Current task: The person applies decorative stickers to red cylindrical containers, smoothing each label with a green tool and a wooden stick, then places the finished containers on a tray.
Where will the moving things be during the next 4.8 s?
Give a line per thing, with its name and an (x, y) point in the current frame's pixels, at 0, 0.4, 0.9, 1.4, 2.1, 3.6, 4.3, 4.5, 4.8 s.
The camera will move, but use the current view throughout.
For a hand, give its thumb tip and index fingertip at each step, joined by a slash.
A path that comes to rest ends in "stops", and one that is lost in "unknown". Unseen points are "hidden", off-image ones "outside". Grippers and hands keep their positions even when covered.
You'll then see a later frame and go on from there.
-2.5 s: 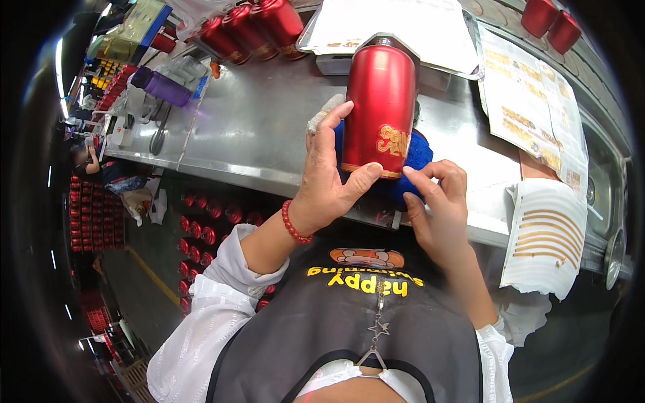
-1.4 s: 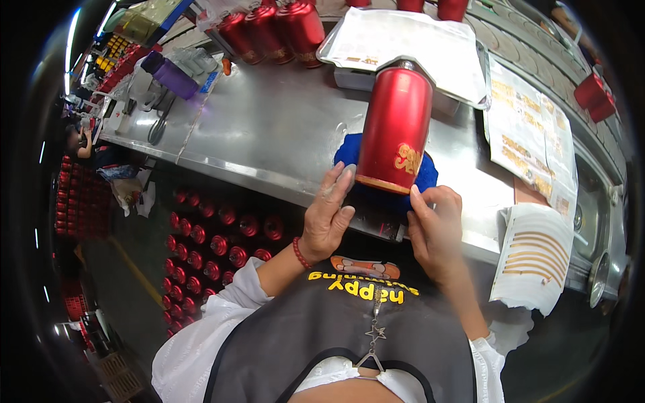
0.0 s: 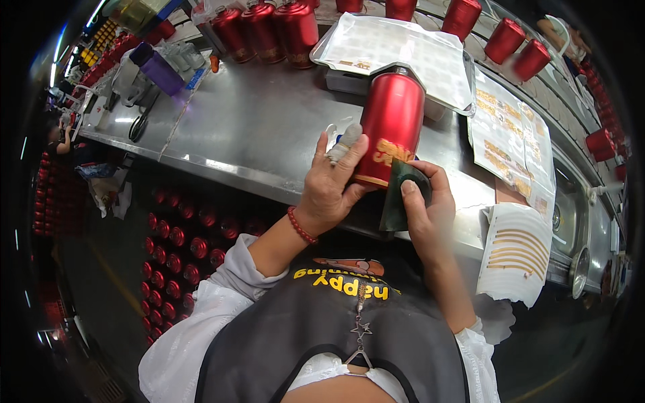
red bottle: (389, 128) (385, 128) (390, 129) (383, 132) (376, 139) (390, 131) stops
square gold text sticker: hidden hidden hidden hidden (552, 153) (400, 127) stops
left hand: (373, 188)/(369, 140) (362, 191)/(352, 140) (367, 180)/(362, 136) (361, 187)/(342, 136) (354, 192)/(337, 145) (397, 121)/(373, 84) (398, 117)/(376, 81) stops
right hand: (406, 183)/(409, 167) (406, 187)/(409, 172) (403, 191)/(405, 174) (540, 176)/(537, 159) (552, 151)/(557, 155) (417, 143)/(411, 106) (406, 149)/(412, 116) stops

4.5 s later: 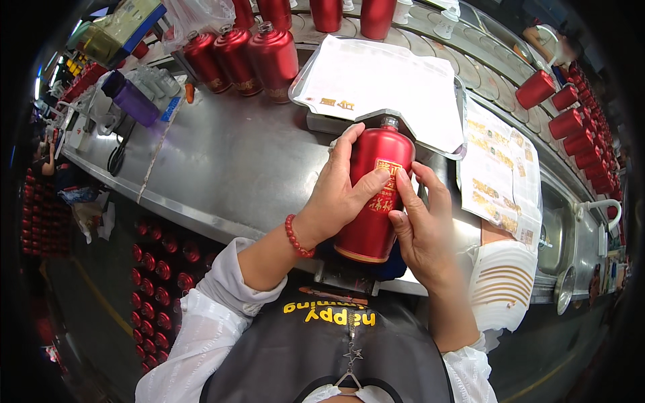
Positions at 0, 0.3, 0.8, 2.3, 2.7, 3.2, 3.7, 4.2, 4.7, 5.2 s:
red bottle: (375, 191) (374, 191) (373, 191) (373, 191) (375, 191) (367, 209) (212, 254) (162, 291) (150, 107) (185, 82)
red bottle: hidden hidden hidden hidden hidden hidden hidden (518, 76) (562, 115) (556, 159)
square gold text sticker: (384, 185) (385, 184) (385, 184) (385, 182) (386, 176) (379, 199) (201, 271) (159, 297) (156, 101) hidden
left hand: (384, 172)/(360, 127) (383, 173)/(359, 129) (386, 186)/(357, 131) (359, 161)/(365, 115) (336, 135)/(354, 121) (387, 130)/(389, 147) (121, 269)/(134, 254) (111, 297)/(112, 286) (118, 85)/(116, 87) (168, 51)/(163, 57)
right hand: (392, 211)/(400, 172) (389, 213)/(400, 174) (405, 207)/(410, 169) (385, 212)/(386, 199) (373, 205)/(374, 194) (442, 39)/(431, 22) (436, 23)/(441, 19) (517, 50)/(517, 47) (603, 100)/(597, 102) (599, 138)/(594, 128)

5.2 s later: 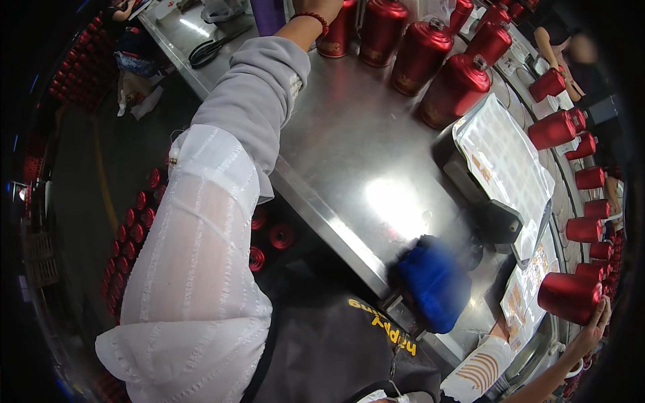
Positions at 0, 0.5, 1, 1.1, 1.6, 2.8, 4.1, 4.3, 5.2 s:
red bottle: (570, 297) (526, 309) (478, 272) (482, 264) stops
gold two-character logo sticker: (482, 167) (482, 167) (482, 167) (482, 167) (482, 167) (510, 162) (554, 259) (553, 271) (534, 313)
left hand: outside (503, 183)/(505, 158) (507, 234)/(501, 246) (507, 228)/(501, 239) (494, 229)/(489, 235) (489, 232)/(485, 225) (548, 224)/(546, 223) (544, 241)/(540, 240) (525, 276)/(533, 270)
right hand: (603, 305)/(605, 296) (581, 319)/(579, 290) (522, 246)/(499, 233) (525, 245)/(507, 228) (499, 170)/(483, 154) (516, 158)/(509, 145) (546, 244)/(547, 229) (512, 262)/(515, 254) (504, 299)/(505, 293)

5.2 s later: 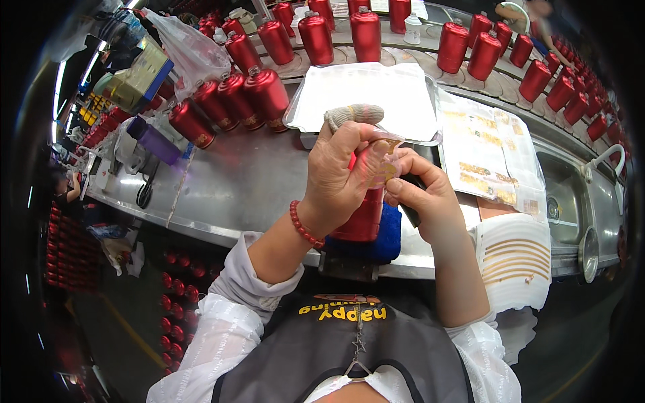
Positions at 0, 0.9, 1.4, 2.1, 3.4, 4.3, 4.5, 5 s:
dark green scraper: (410, 207) (421, 207) (417, 209) (417, 214) (379, 224) (411, 207) hidden hidden
gold two-character logo sticker: (386, 163) (402, 189) (398, 187) (369, 179) (356, 209) (364, 209) (365, 207) (369, 202)
left hand: (381, 151)/(380, 138) (404, 191)/(419, 161) (397, 189)/(409, 155) (369, 179)/(375, 143) (355, 243)/(372, 241) (355, 233)/(372, 224) (353, 215)/(357, 189) (370, 206)/(361, 190)
right hand: (388, 188)/(389, 182) (396, 214)/(395, 205) (399, 220)/(395, 205) (396, 220)/(397, 206) (392, 242)/(387, 223) (414, 209)/(403, 188) (402, 217)/(390, 193) (379, 209)/(384, 199)

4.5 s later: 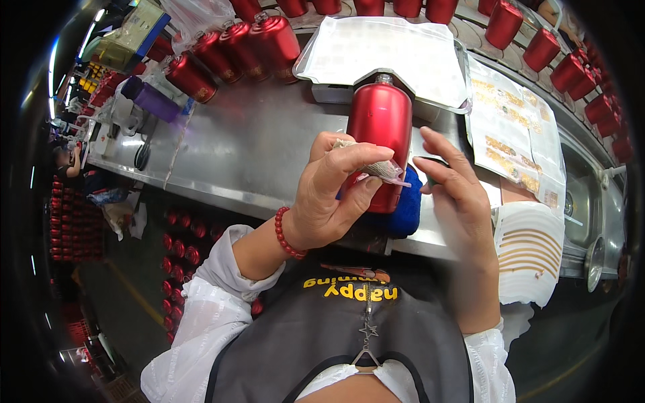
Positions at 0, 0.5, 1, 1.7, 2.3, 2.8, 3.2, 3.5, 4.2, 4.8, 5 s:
red bottle: (378, 143) (378, 143) (378, 143) (378, 143) (378, 143) (378, 143) (379, 149) (384, 155) (379, 146) stops
dark green scraper: hidden hidden hidden hidden (461, 169) (472, 119) (473, 119) (473, 119) (476, 118) (414, 103) (415, 102)
gold two-character logo sticker: (388, 175) (394, 170) (397, 178) (409, 178) (419, 164) (420, 133) (422, 64) (427, 60) (413, 135) (385, 136) (388, 133)
left hand: (373, 183)/(383, 153) (396, 175)/(387, 155) (392, 171)/(402, 161) (400, 183)/(406, 144) (413, 158)/(411, 149) (406, 126)/(402, 118) (377, 212)/(362, 137) (377, 221)/(358, 144) (374, 218)/(345, 138) (359, 127)/(355, 100) (371, 136)/(359, 102)
right hand: (428, 191)/(417, 161) (406, 179)/(414, 169) (411, 177)/(415, 157) (415, 172)/(429, 166) (422, 178)/(430, 160) (432, 115)/(446, 116) (414, 53)/(421, 51) (426, 43)/(433, 41) (432, 114)/(451, 115) (388, 99)/(401, 101) (388, 100)/(401, 99)

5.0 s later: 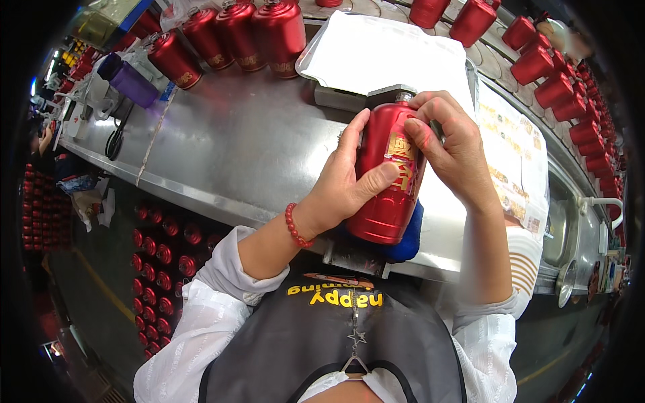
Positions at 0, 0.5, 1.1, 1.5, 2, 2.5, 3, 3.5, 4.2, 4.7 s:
left hand: (389, 163)/(369, 115) (386, 164)/(366, 114) (393, 172)/(367, 118) (392, 171)/(368, 118) (389, 165)/(367, 118) (396, 135)/(380, 105) (398, 116)/(390, 107) (396, 126)/(406, 104) (392, 109)/(393, 103) (393, 169)/(373, 108)
right hand: (408, 123)/(421, 124) (409, 124)/(422, 126) (407, 124)/(423, 128) (408, 122)/(423, 126) (409, 170)/(431, 134) (401, 179)/(432, 134) (403, 179)/(430, 136) (400, 182)/(433, 135) (404, 178)/(433, 136) (408, 176)/(433, 134)

